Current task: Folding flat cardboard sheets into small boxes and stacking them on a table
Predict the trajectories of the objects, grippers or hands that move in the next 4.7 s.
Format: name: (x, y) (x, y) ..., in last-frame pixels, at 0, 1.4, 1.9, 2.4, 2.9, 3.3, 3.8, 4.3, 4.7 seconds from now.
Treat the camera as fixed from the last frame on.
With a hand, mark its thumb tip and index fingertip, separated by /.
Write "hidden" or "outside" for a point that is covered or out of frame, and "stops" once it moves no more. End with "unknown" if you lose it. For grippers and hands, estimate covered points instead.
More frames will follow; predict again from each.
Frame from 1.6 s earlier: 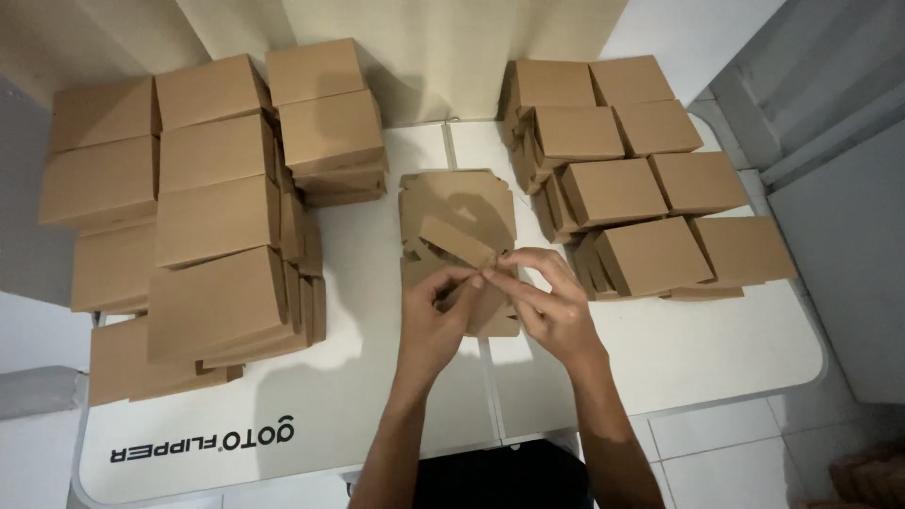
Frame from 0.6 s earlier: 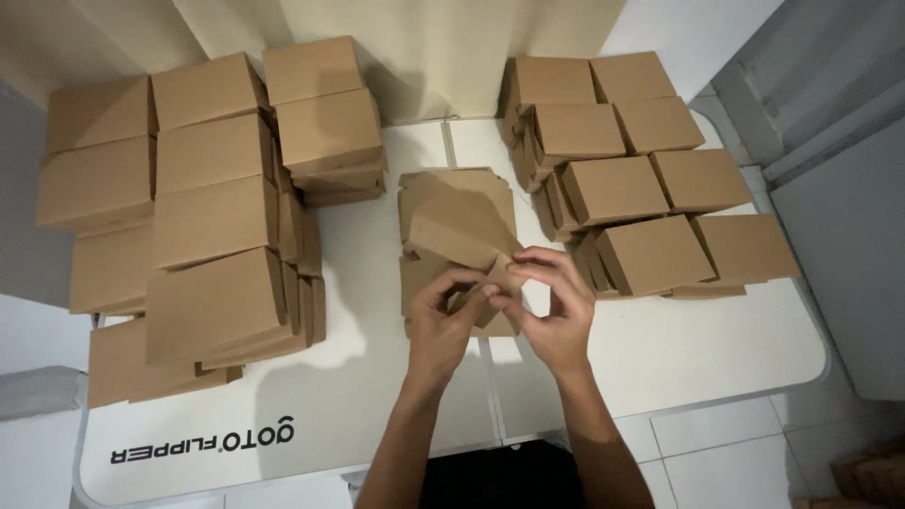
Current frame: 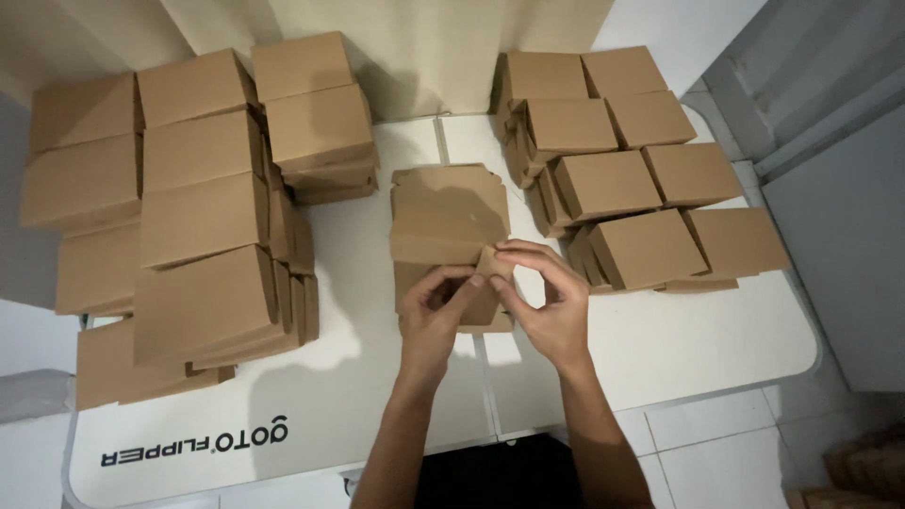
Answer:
brown cardboard box: (452, 254) (458, 246) (463, 251) (475, 257) (472, 264) (480, 286) (475, 286) (498, 296) (483, 307)
left hand: (486, 276)/(483, 272) (497, 282)/(501, 278) (499, 282)/(498, 266) (501, 281)/(500, 268) (495, 291)/(493, 283) (502, 296)/(502, 296) (481, 276)/(485, 287) (356, 319)/(384, 299) (472, 392)/(430, 252)
right hand: (487, 279)/(499, 256) (504, 280)/(512, 264) (506, 274)/(515, 257) (513, 272)/(531, 257) (513, 274)/(525, 265) (504, 284)/(518, 271) (469, 344)/(485, 263) (554, 299)/(552, 264) (541, 267)/(506, 257)

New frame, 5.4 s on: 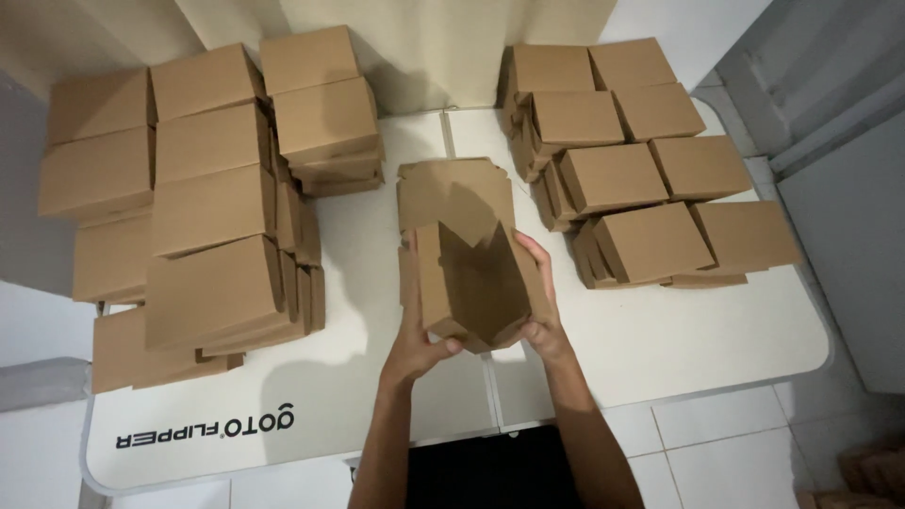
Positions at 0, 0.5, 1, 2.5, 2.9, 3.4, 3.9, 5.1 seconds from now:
brown cardboard box: (481, 287) (479, 292) (487, 294) (495, 301) (493, 300) (493, 293) (489, 285) (470, 264)
left hand: (480, 343)/(422, 250) (456, 356)/(392, 230) (484, 366)/(413, 235) (498, 373)/(469, 258) (497, 373)/(468, 259) (506, 357)/(459, 239) (501, 323)/(466, 237) (472, 302)/(411, 249)
right hand: (522, 339)/(523, 234) (538, 357)/(531, 244) (531, 355)/(526, 240) (508, 370)/(493, 276) (502, 367)/(490, 272) (502, 350)/(528, 226) (508, 343)/(519, 232) (482, 299)/(524, 249)

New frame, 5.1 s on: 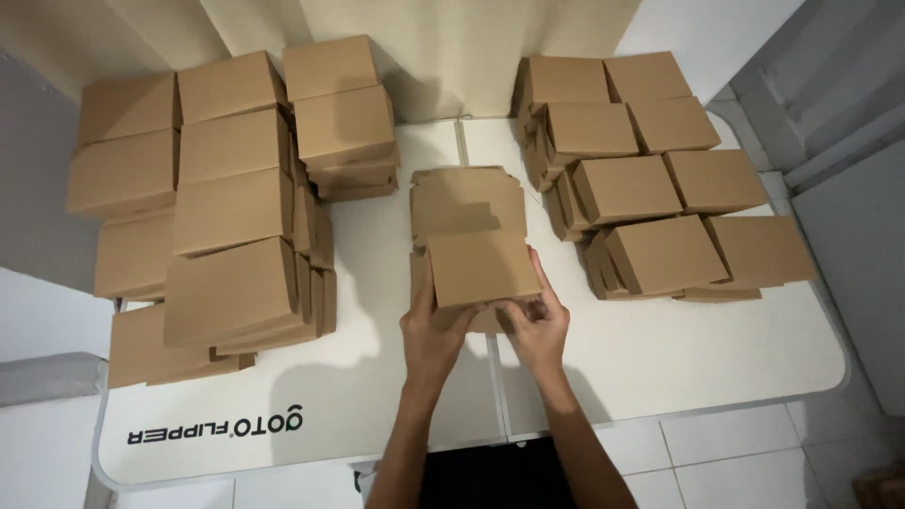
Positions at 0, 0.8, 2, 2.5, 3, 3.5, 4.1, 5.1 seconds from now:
brown cardboard box: (484, 269) (488, 266) (580, 64) stops
flat die-cut cardboard sheet: (468, 229) (468, 229) (468, 229) (468, 229) (468, 229) (470, 248) stops
left hand: (484, 307)/(426, 253) (471, 305)/(444, 269) (555, 93)/(555, 79) (497, 121)/(493, 130) (484, 331)/(482, 286) (462, 330)/(467, 314) (466, 337)/(464, 331) (461, 333)/(461, 325)
right hand: (494, 304)/(537, 255) (516, 299)/(543, 264) (614, 92)/(618, 74) (633, 83)/(626, 80) (488, 334)/(485, 290) (486, 329)/(483, 316) (494, 334)/(496, 331) (496, 334)/(496, 328)

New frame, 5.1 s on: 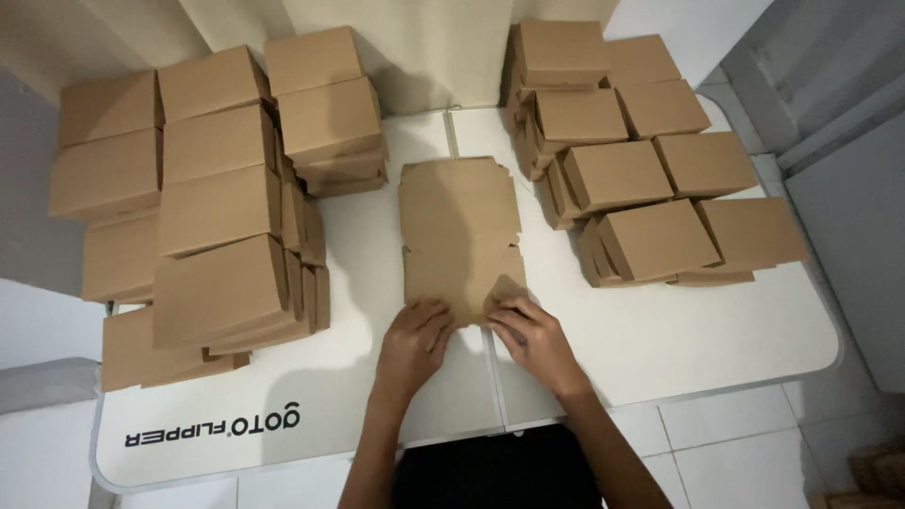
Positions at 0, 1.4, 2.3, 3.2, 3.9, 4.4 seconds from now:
flat die-cut cardboard sheet: (461, 242) (454, 222) (458, 231) (460, 228) (456, 225) (455, 222)
left hand: (454, 324)/(453, 316) (443, 289)/(444, 278) (463, 319)/(454, 287) (465, 316)/(462, 287) (469, 317)/(470, 288) (451, 316)/(437, 287)
right hand: (489, 324)/(488, 318) (479, 285)/(475, 274) (469, 308)/(467, 291) (472, 308)/(466, 287) (474, 310)/(468, 287) (487, 306)/(481, 283)

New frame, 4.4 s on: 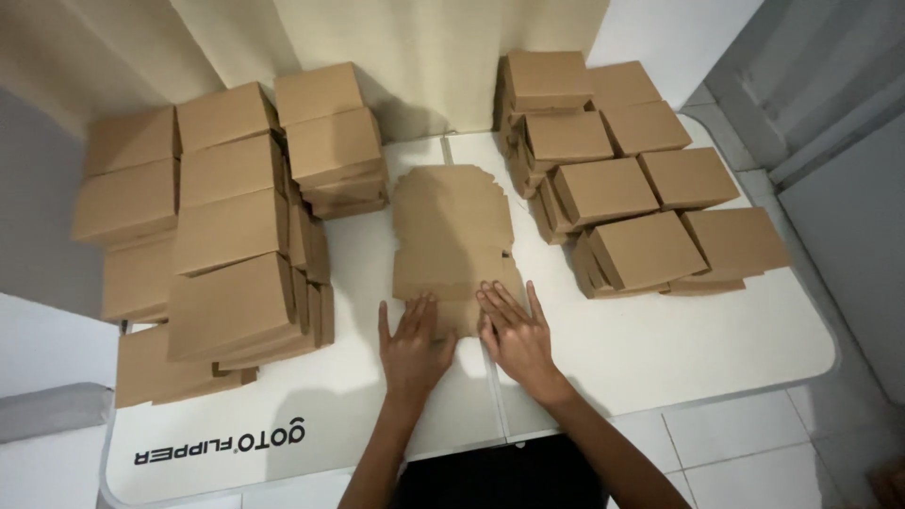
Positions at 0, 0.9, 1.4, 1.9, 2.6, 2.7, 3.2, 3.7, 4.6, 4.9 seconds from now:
flat die-cut cardboard sheet: (452, 239) (455, 243) (453, 239) (452, 240) (457, 258) (454, 264) (458, 262) (458, 261) (456, 255) (457, 246)
left hand: (450, 327)/(435, 299) (449, 330)/(437, 300) (463, 322)/(460, 299) (432, 321)/(424, 303) (436, 340)/(443, 302) (434, 341)/(441, 301) (422, 346)/(444, 306) (422, 332)/(441, 295) (420, 312)/(431, 290) (438, 285)/(423, 283)
right hand: (483, 315)/(477, 294) (484, 315)/(478, 297) (466, 317)/(460, 294) (500, 301)/(502, 290) (514, 333)/(511, 332) (514, 336)/(513, 333) (523, 334)/(498, 291) (515, 322)/(492, 289) (502, 292)/(502, 284) (486, 275)/(498, 271)

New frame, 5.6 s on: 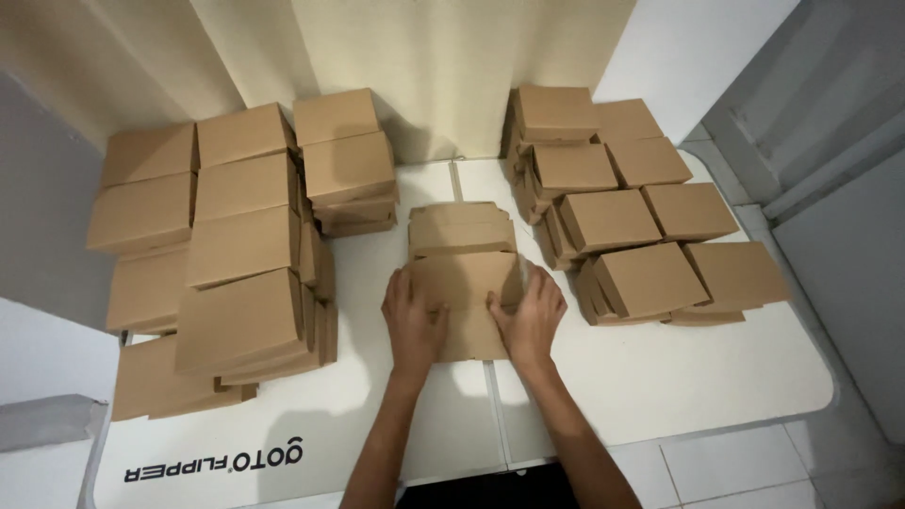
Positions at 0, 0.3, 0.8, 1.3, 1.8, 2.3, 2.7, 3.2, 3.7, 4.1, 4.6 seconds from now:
flat die-cut cardboard sheet: (462, 267) (464, 269) (465, 269) (466, 272) (464, 259) (459, 253) (464, 250) (462, 247) (461, 249) (465, 253) (471, 256)
left hand: (444, 306)/(427, 275) (456, 318)/(467, 299) (469, 332)/(462, 300) (462, 340)/(446, 310) (469, 325)/(461, 298) (453, 318)/(428, 293) (476, 319)/(472, 287) (448, 318)/(433, 287) (472, 314)/(468, 290) (446, 309)/(435, 295) (423, 310)/(385, 271)
right hand: (492, 300)/(532, 270) (477, 314)/(470, 296) (475, 329)/(469, 298) (499, 328)/(505, 304) (475, 316)/(471, 293) (501, 312)/(503, 287) (477, 307)/(472, 287) (508, 305)/(504, 283) (476, 306)/(472, 287) (505, 295)/(507, 285) (512, 294)/(552, 258)

